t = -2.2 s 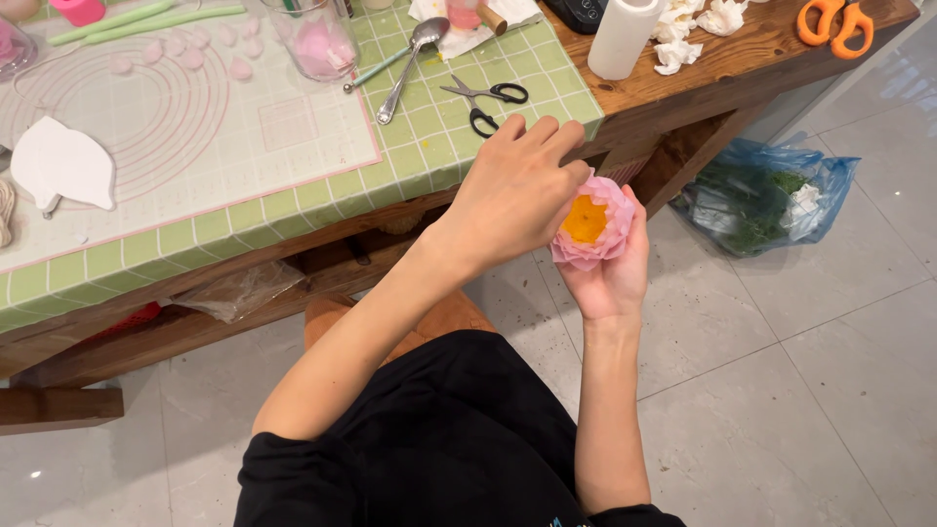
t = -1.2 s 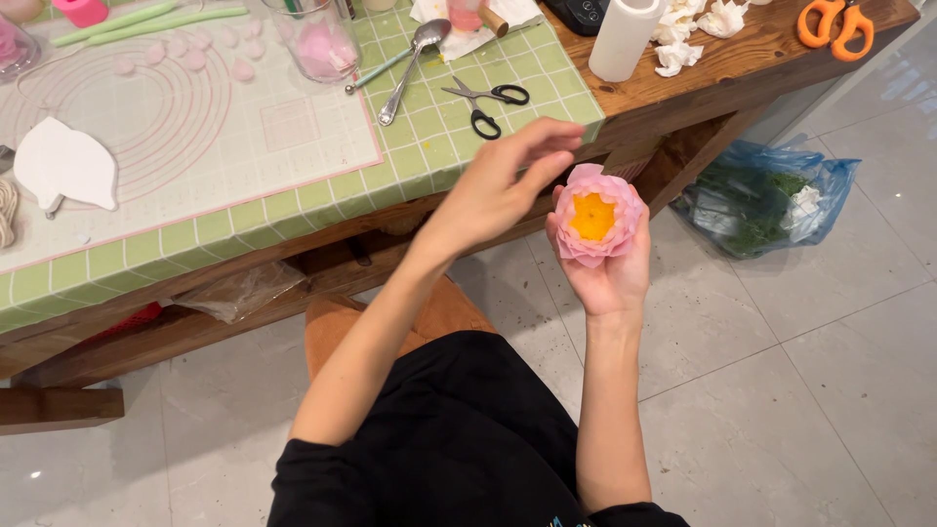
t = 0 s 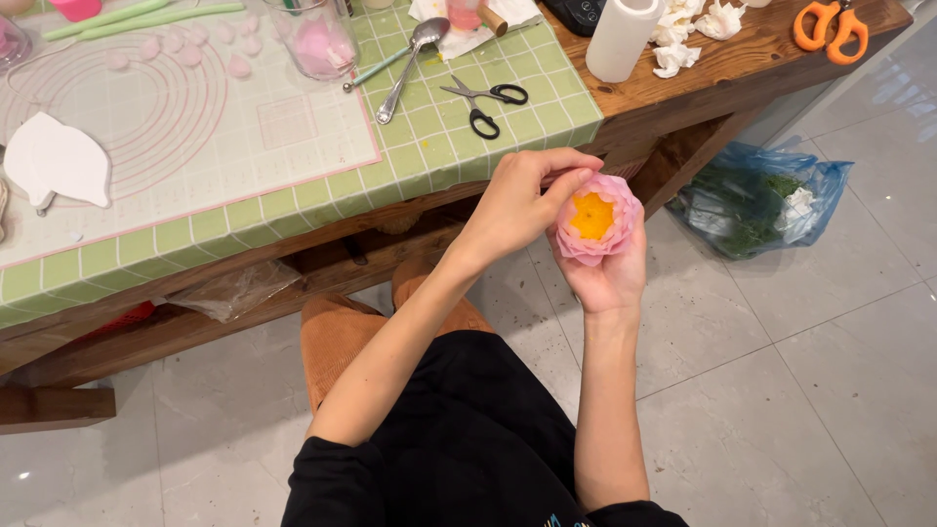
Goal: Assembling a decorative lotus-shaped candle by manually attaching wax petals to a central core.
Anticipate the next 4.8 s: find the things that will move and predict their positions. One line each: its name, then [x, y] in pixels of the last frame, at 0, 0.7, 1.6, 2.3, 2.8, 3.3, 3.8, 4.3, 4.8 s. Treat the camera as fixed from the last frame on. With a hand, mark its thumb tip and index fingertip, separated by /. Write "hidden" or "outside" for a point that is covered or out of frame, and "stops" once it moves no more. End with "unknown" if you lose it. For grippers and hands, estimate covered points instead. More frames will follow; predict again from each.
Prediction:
left hand: [584, 176]/[593, 164] [586, 177]/[595, 164] [591, 176]/[598, 163] [594, 179]/[600, 165] [592, 179]/[598, 165] [592, 175]/[596, 163] [616, 171]/[626, 165] [623, 247]/[637, 201] [601, 256]/[637, 197]

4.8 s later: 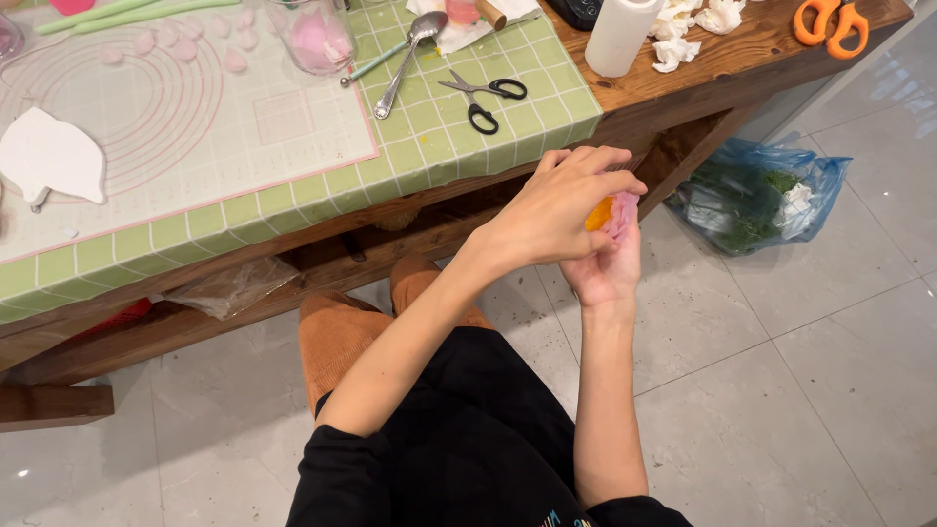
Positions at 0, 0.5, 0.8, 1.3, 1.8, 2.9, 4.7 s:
pink wax lotus candle with yellow core on a stick: [609, 215] [609, 213] [604, 210] [608, 206] [595, 211] [580, 211] [604, 246]
left hand: [601, 250]/[638, 191] [606, 242]/[639, 190] [565, 192]/[594, 135] [563, 177]/[582, 154] [579, 218]/[589, 172] [604, 176]/[618, 164] [316, 3]/outside
right hand: [634, 192]/[599, 168] [632, 190]/[595, 165] [636, 191]/[595, 171] [643, 193]/[601, 168] [636, 194]/[595, 160] [624, 191]/[578, 160] [626, 209]/[594, 201]

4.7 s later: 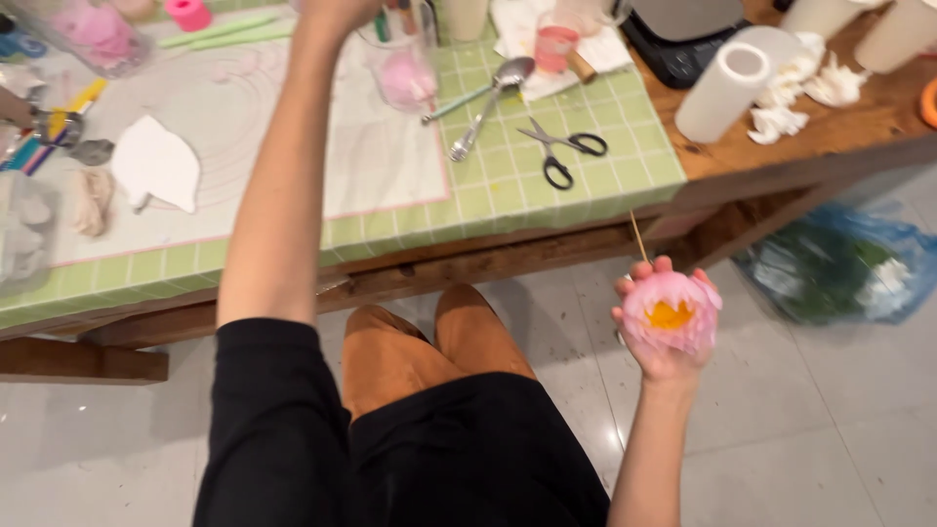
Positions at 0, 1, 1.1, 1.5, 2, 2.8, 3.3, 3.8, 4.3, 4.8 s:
pink wax lotus candle with yellow core on a stick: [671, 312] [666, 291] [666, 290] [653, 284] [671, 289] [675, 292] [660, 304] [657, 304] [647, 287] [645, 274]
pale pink wax petal: hidden [411, 31] [407, 8] hidden hidden [574, 11] [728, 228] [714, 246] [683, 238] [665, 235]
left hand: [411, 22]/[405, 6] [404, 22]/[400, 17] outside outside [545, 19]/[547, 15] [584, 13]/[581, 11] [725, 218]/[728, 209] [712, 237]/[716, 222] [688, 228]/[693, 217] [667, 228]/[673, 216]
right hand: [702, 276]/[668, 264] [686, 261]/[662, 244] [685, 260]/[662, 243] [680, 254]/[649, 237] [700, 264]/[670, 243] [727, 258]/[683, 235] [700, 262]/[671, 235] [697, 261]/[659, 244] [686, 255]/[642, 235] [680, 253]/[645, 228]

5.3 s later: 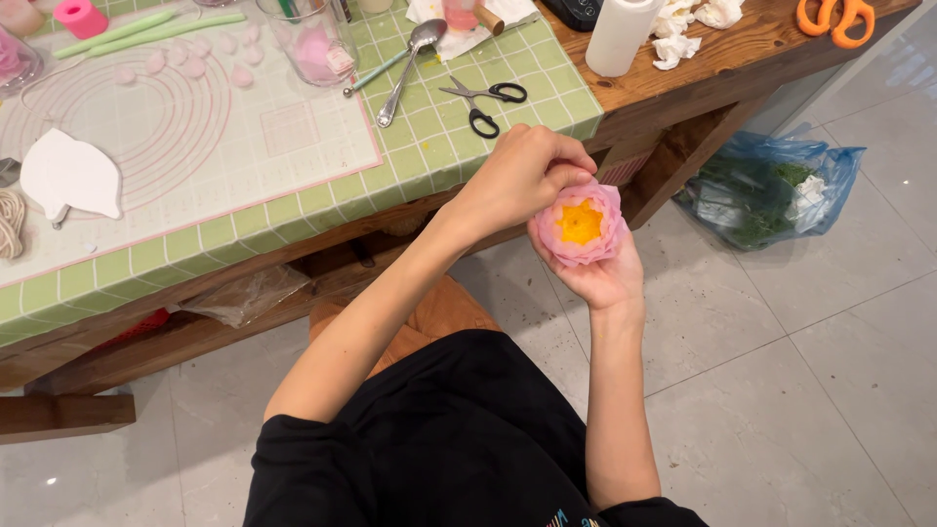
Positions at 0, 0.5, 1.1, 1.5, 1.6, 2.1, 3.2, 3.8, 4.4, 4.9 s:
left hand: [584, 174]/[589, 165] [579, 183]/[584, 176] [574, 193]/[581, 185] [574, 186]/[579, 180] [575, 179]/[582, 173] [579, 192]/[584, 177] [581, 198]/[587, 184] [580, 196]/[586, 183] [560, 173]/[565, 161] [611, 201]/[582, 144]
right hand: [605, 196]/[574, 184] [599, 197]/[570, 183] [592, 201]/[563, 190] [588, 206]/[561, 192] [589, 208]/[563, 193] [596, 211]/[574, 194] [595, 214]/[574, 198] [594, 210]/[572, 196] [621, 201]/[602, 191] [644, 219]/[624, 211]

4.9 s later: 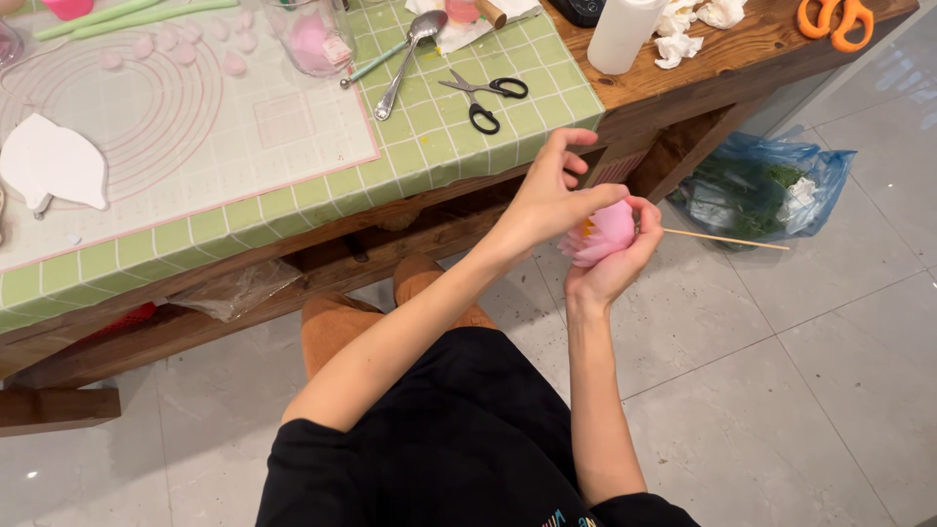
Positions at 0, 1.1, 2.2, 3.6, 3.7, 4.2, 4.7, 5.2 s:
pink wax lotus candle with yellow core on a stick: [599, 231] [597, 239] [619, 214] [600, 175] [600, 175] [612, 161] [583, 173] [670, 234]
left hand: [621, 196]/[592, 139] [626, 209]/[606, 154] [599, 191]/[602, 152] [609, 121]/[611, 109] [611, 121]/[612, 107] [596, 221]/[553, 99] [566, 226]/[556, 121] [581, 185]/[597, 152]
right hand: [651, 216]/[631, 207] [635, 215]/[634, 195] [642, 200]/[620, 179] [619, 157]/[595, 138] [620, 156]/[596, 138] [648, 157]/[610, 122] [620, 159]/[584, 133] [677, 189]/[591, 170]

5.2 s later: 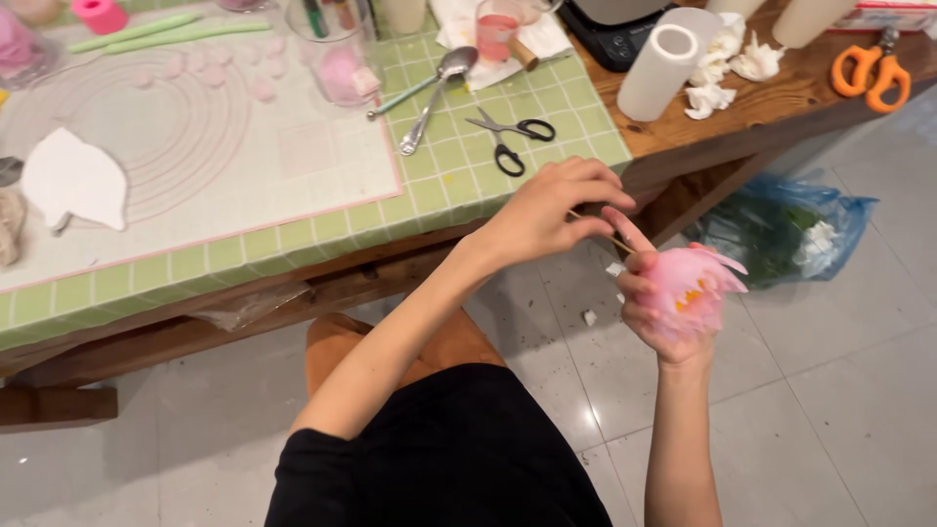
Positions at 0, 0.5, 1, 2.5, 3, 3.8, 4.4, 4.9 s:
pink wax lotus candle with yellow core on a stick: [691, 291] [747, 308] [743, 306] [649, 263] [657, 261] [645, 263] [650, 266] [631, 261]
left hand: [604, 236]/[623, 206] [662, 262]/[672, 249] [662, 240]/[665, 238] [390, 13]/[379, 20] [342, 47]/[343, 45] [346, 54]/[349, 45] [343, 78]/[346, 69] outside
right hand: [701, 246]/[614, 218] [753, 261]/[691, 249] [749, 262]/[657, 236] [664, 238]/[627, 229] [670, 238]/[638, 228] [661, 238]/[630, 227] [664, 241]/[633, 231] [649, 237]/[613, 224]

